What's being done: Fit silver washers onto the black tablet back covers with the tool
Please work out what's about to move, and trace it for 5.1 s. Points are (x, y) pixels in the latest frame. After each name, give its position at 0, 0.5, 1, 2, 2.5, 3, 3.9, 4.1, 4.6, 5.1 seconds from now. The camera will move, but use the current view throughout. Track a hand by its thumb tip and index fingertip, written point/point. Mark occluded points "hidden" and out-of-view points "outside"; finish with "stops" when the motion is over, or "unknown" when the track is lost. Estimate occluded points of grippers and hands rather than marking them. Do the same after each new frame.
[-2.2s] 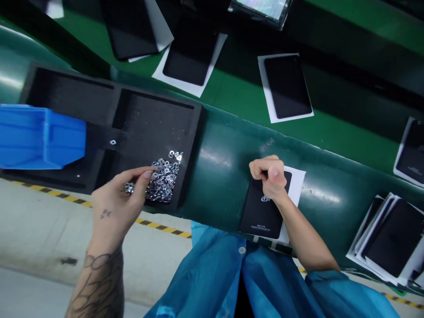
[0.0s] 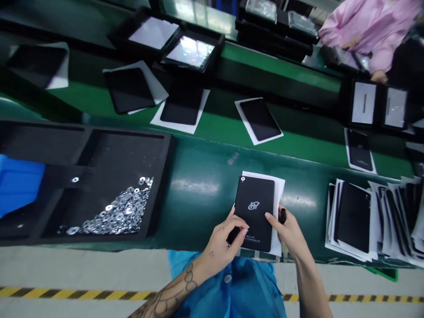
black tablet back cover: (254, 212) (309, 141) (327, 148) stops
white protective sheet: (278, 201) (324, 145) (341, 159) stops
black tablet back cover: (260, 119) (260, 119) (263, 121) (256, 122) (252, 122) (251, 215) (258, 245) (232, 229) (235, 215) (237, 214)
white protective sheet: (246, 124) (246, 124) (250, 126) (240, 127) (235, 127) (227, 216) (225, 228) (222, 222) (212, 213) (212, 213)
black pen-like tool with cream tip: (283, 215) hidden hidden hidden (275, 129) (279, 212) (290, 245) (280, 224) (262, 185) (274, 167)
left hand: (244, 230)/(246, 231) (218, 209)/(222, 209) (224, 201)/(229, 202) (229, 203)/(233, 203) (235, 207)/(238, 207) (217, 225)/(230, 217) (206, 240)/(210, 237) (204, 240)/(211, 235) (200, 226)/(208, 223) (225, 184)/(228, 184)
right hand: (268, 213)/(266, 206) (318, 142)/(323, 140) (278, 126)/(278, 122) unknown

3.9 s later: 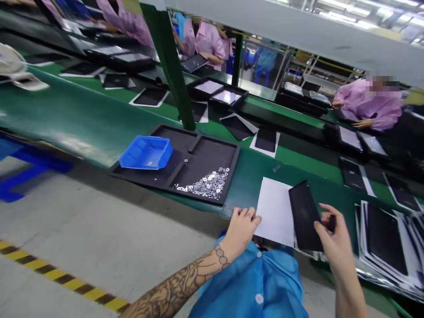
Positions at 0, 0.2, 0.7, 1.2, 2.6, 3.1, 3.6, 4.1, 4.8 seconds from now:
black tablet back cover: (307, 216) (286, 205) (279, 206) stops
white protective sheet: (275, 211) (271, 207) (263, 200) stops
black pen-like tool with cream tip: (331, 223) (320, 210) (301, 186) (309, 176) stops
left hand: (256, 222)/(257, 222) (254, 222)/(258, 221) (254, 208)/(258, 209) (271, 183)/(273, 183) (276, 181)/(276, 180) (273, 183)/(274, 178) (272, 182)/(277, 178) (276, 183)/(273, 180) (281, 182)/(275, 183)
right hand: (313, 219)/(318, 207) (281, 213)/(281, 199) (290, 184)/(290, 181) (312, 163)/(309, 164) (311, 160)/(306, 166) stops

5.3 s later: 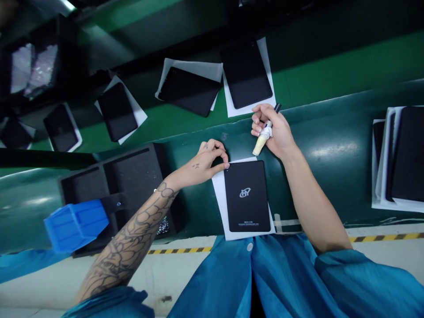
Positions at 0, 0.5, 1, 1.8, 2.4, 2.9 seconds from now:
black pen-like tool with cream tip: (266, 132) (266, 131) (266, 131) (266, 132) (265, 132) (240, 146)
right hand: (261, 95)/(259, 109) (258, 98)/(260, 111) (259, 97)/(260, 110) (260, 97)/(259, 110) (257, 97)/(258, 113) (265, 101)/(242, 146)

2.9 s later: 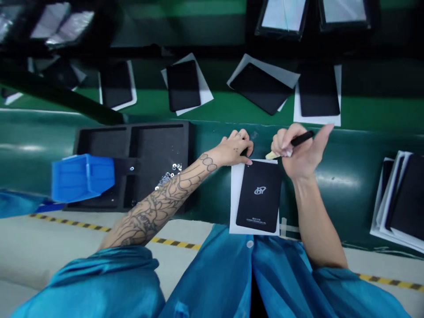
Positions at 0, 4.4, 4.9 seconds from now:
black pen-like tool with cream tip: (290, 145) hidden (304, 192)
left hand: (251, 163)/(247, 156) (300, 161)/(295, 147) (223, 201)/(225, 187)
right hand: (334, 115)/(288, 146) (231, 155)/(232, 155) (296, 186)/(292, 178)

